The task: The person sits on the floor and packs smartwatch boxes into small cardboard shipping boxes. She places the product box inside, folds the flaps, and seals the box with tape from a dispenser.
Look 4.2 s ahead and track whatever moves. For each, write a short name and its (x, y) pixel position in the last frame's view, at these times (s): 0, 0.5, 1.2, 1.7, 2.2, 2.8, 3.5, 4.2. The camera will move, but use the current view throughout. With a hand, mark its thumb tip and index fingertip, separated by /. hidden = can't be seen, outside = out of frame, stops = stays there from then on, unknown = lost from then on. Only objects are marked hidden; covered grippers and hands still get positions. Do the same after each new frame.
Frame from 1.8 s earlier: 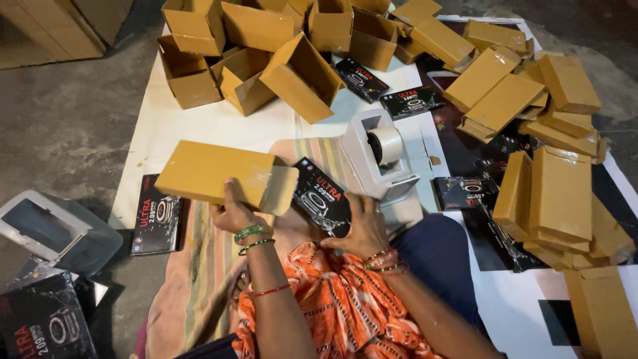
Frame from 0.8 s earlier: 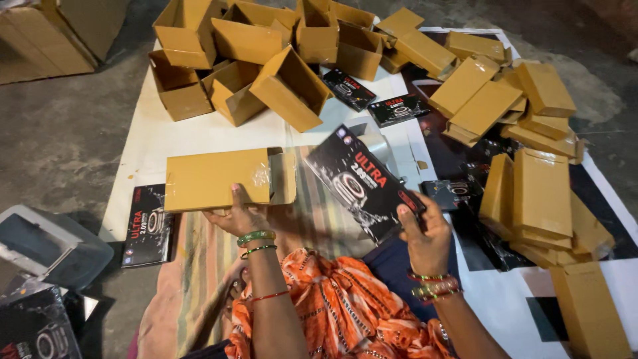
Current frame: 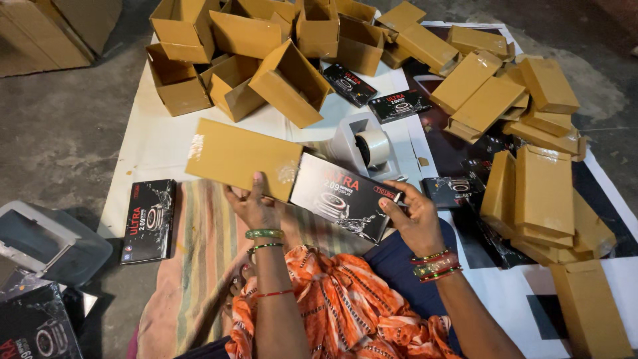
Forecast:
small brown cardboard shipping box: (244, 160) (285, 165) (327, 170) (327, 170) (330, 174) (325, 172) stops
black ULTRA smartwatch box: (344, 197) (337, 176) (329, 144) (327, 149) (333, 153) hidden hidden hidden
left hand: (258, 174)/(226, 172) (290, 171)/(281, 167) (321, 171)/(292, 157) (319, 151)/(291, 137) (313, 150)/(311, 150) (303, 159)/(308, 139) (325, 154)/(318, 138) (307, 155)/(312, 132)
right hand: (380, 202)/(381, 182) (334, 181)/(361, 156) (351, 155)/(348, 127) (364, 141)/(354, 119) (349, 149)/(346, 138) (343, 162)/(336, 141) (341, 154)/(341, 149) (337, 154)/(332, 135)

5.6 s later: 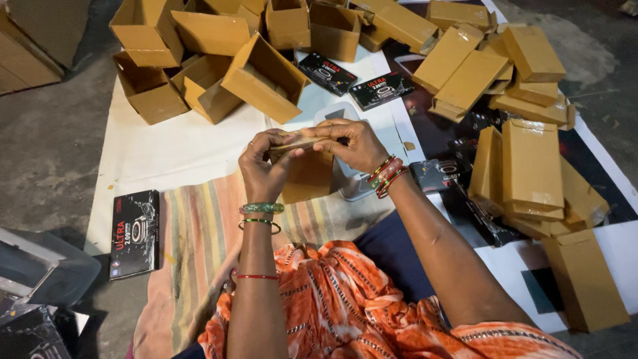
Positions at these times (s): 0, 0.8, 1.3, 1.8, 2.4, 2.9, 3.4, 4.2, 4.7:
strip of clear tape: hidden hidden (372, 153) (382, 167) (375, 178) (373, 190) (304, 140) (301, 136) hidden
left hand: (301, 150)/(287, 144) (303, 148)/(285, 143) (302, 148)/(287, 139) (302, 146)/(288, 137) (302, 147)/(287, 138) (298, 148)/(290, 131) stops
right hand: (319, 150)/(307, 132) (367, 163)/(376, 166) (375, 156)/(375, 160) (380, 170)/(383, 171) (373, 178)/(379, 176) (378, 188)/(380, 188) (306, 150)/(309, 145) (311, 141)/(307, 127) (306, 149)/(310, 124)

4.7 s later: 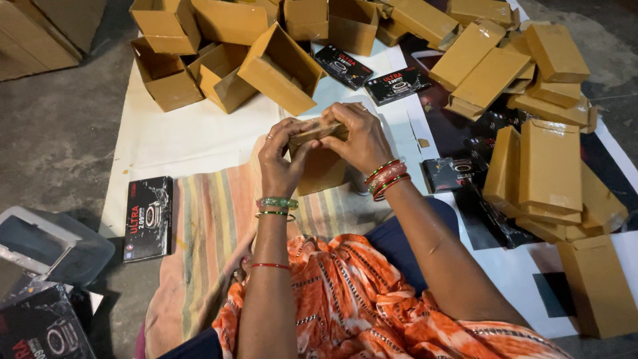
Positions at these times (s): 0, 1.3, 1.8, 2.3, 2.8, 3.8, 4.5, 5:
small brown cardboard shipping box: (320, 159) (320, 160) (322, 159) (295, 167) (286, 174) (311, 196) (324, 203) (313, 166)
left hand: (316, 143)/(306, 125) (315, 138)/(303, 133) (315, 144)/(303, 130) (255, 179)/(255, 172) (247, 180)/(249, 202) (300, 162)/(282, 128) (327, 210)/(324, 168) (309, 158)/(307, 134)
right hand: (322, 141)/(327, 116) (324, 139)/(332, 122) (324, 145)/(329, 120) (278, 186)/(267, 171) (260, 232)/(259, 201) (312, 161)/(309, 147) (328, 177)/(326, 167) (322, 151)/(318, 134)

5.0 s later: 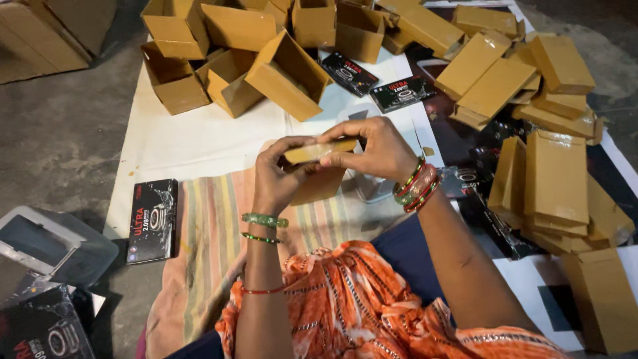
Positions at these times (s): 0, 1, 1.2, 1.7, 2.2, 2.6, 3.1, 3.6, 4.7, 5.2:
small brown cardboard shipping box: (317, 173) (309, 175) (310, 175) (309, 173) (307, 163) stops
left hand: (313, 164)/(311, 140) (300, 158)/(303, 140) (301, 160)/(304, 139) (310, 154)/(298, 142) (297, 145)/(291, 130) (292, 153)/(300, 137) (305, 159)/(300, 139) (296, 145)/(297, 130) (302, 148)/(302, 132) (303, 151)/(303, 134)
right hand: (326, 158)/(323, 141) (325, 173)/(313, 145) (313, 151)/(307, 130) (308, 138)/(310, 133) (346, 167)/(349, 163) (346, 147)/(351, 123) (312, 140)/(316, 101) (315, 154)/(319, 151) (309, 142)/(354, 116) (312, 146)/(309, 123)

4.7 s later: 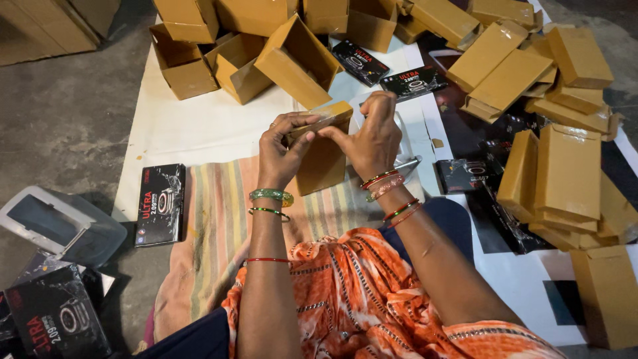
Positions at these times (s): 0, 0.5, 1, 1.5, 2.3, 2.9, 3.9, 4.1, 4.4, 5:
small brown cardboard shipping box: (319, 152) (319, 152) (318, 154) (319, 155) (318, 157) (319, 157) (296, 171) (295, 169) (294, 175) (288, 168)
left hand: (314, 136)/(314, 119) (314, 138)/(315, 121) (314, 140)/(312, 121) (323, 137)/(313, 121) (323, 134)/(315, 122) (318, 140)/(313, 125) (259, 180)/(261, 190) (255, 178)/(258, 186) (258, 176)/(255, 193) (249, 164)/(243, 165)
right hand: (321, 129)/(367, 104) (323, 133)/(322, 110) (334, 124)/(319, 111) (327, 135)/(322, 113) (329, 139)/(322, 115) (337, 139)/(318, 112) (271, 213)/(263, 187) (274, 197)/(263, 174) (292, 167)/(296, 141) (325, 155)/(331, 132)

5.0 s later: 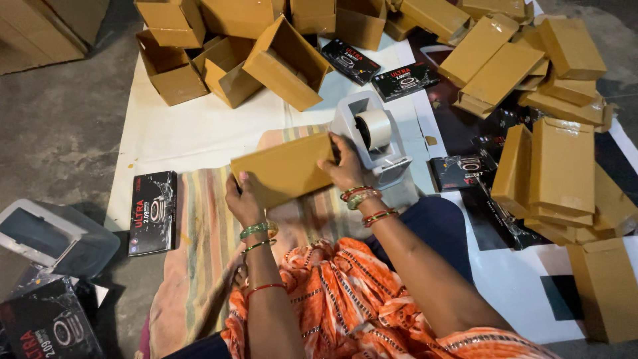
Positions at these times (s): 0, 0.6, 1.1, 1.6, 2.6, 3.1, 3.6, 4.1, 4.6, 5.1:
small brown cardboard shipping box: (284, 172) (289, 186) (291, 188) (291, 187) (335, 146) (574, 149) (569, 155) stops
small brown cardboard shipping box: (501, 77) (501, 77) (501, 77) (501, 77) (501, 77) (501, 77) (501, 77) (494, 64) outside (298, 147)
left hand: (244, 169)/(239, 170) (264, 186)/(235, 182) (294, 176)/(268, 156) (308, 175)/(296, 159) (225, 154)/(238, 144) (313, 164)/(305, 157) (323, 175)/(320, 164) (323, 169)/(320, 160) (296, 169)/(287, 161) (274, 170)/(263, 166)
right hand: (321, 158)/(327, 133) (294, 190)/(299, 163) (301, 185)/(305, 155) (309, 182)/(325, 152) (350, 165)/(340, 139) (552, 151)/(576, 132) (469, 116)/(479, 107) (488, 106)/(492, 108) (461, 66)/(465, 60) (339, 194)/(329, 187)

